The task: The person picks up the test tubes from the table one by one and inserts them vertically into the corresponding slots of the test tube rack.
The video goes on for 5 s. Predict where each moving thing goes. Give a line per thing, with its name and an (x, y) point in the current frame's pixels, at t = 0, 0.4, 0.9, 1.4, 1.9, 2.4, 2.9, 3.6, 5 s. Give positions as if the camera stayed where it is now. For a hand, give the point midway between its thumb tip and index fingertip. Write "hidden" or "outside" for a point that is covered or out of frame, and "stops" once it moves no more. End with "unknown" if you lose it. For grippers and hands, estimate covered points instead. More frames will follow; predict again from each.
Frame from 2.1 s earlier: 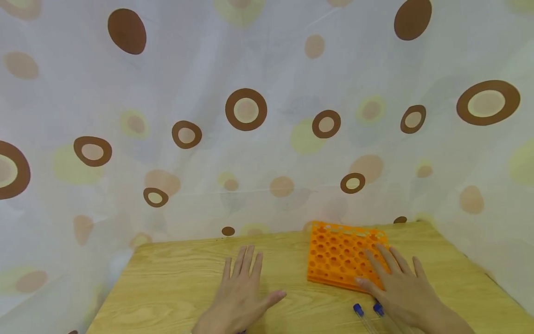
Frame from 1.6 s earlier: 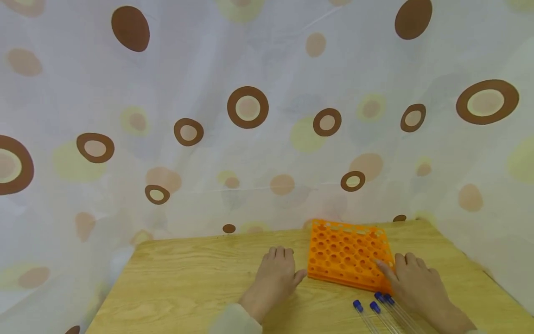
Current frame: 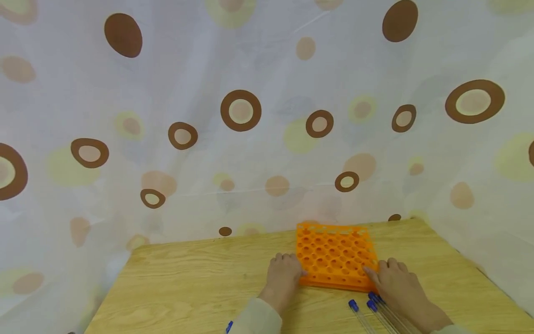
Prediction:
orange test tube rack: (336, 256) (321, 260) (305, 264) (297, 269) (295, 272) (296, 277) (297, 284) (300, 295) (300, 300)
left hand: (303, 268) (291, 274) (277, 282) (267, 288) (265, 292) (264, 298) (264, 304) (264, 319) (270, 323)
right hand: (375, 272) (361, 274) (346, 275) (339, 278) (338, 282) (339, 288) (341, 297) (345, 310) (347, 315)

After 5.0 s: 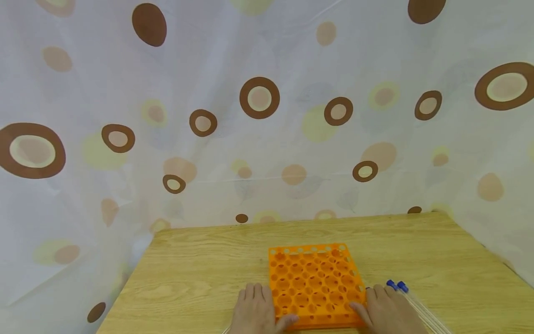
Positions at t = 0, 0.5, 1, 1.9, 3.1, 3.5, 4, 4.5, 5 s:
clear test tube with blue cap: (423, 308) (423, 308) (423, 308) (422, 307) (422, 299) (416, 293) (400, 284) (382, 271) (373, 274)
right hand: (363, 303) (363, 299) (396, 279) (419, 298) (417, 293) (412, 284) (393, 271) (380, 257) (376, 257)

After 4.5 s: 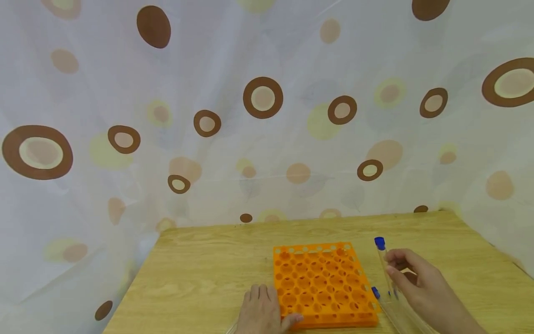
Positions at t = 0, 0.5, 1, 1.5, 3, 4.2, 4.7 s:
clear test tube with blue cap: (387, 271) (379, 273) (374, 278) (372, 285) stops
right hand: (385, 257) (382, 256) (377, 263) (374, 270) (377, 276) (413, 269) (414, 283)

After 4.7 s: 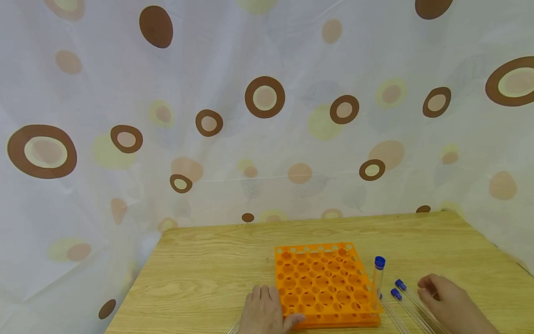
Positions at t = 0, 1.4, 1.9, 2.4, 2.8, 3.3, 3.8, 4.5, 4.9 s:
clear test tube with blue cap: (420, 306) (423, 305) (422, 301) (415, 292) (410, 287) (408, 279) (403, 274) (390, 268) (386, 265)
right hand: (416, 284) (419, 299) (418, 293) (411, 283) (406, 276) (405, 266) (400, 257) (394, 253) (389, 253)

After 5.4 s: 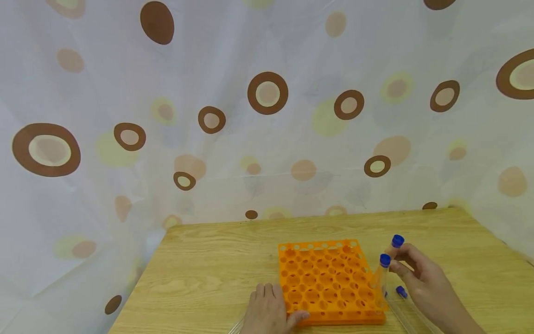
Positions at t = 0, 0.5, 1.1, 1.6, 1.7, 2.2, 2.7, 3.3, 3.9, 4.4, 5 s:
clear test tube with blue cap: (383, 266) (379, 266) (375, 269) stops
right hand: (389, 255) (383, 253) (378, 261) (378, 260) (378, 259) (377, 258) (384, 260) (406, 267) (410, 291) (413, 303) (414, 307)

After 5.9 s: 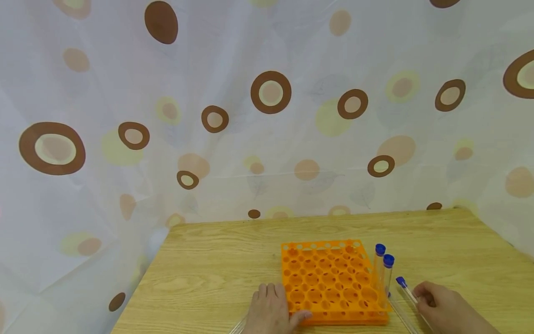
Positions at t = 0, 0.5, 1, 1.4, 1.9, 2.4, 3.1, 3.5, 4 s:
clear test tube with blue cap: (419, 306) (416, 295) (414, 290) (409, 282) (398, 260) (386, 248) (376, 250) (371, 253) (371, 255)
right hand: (413, 296) (407, 281) (402, 267) (398, 257) (394, 242) (390, 234) (383, 237) (382, 243) (376, 243)

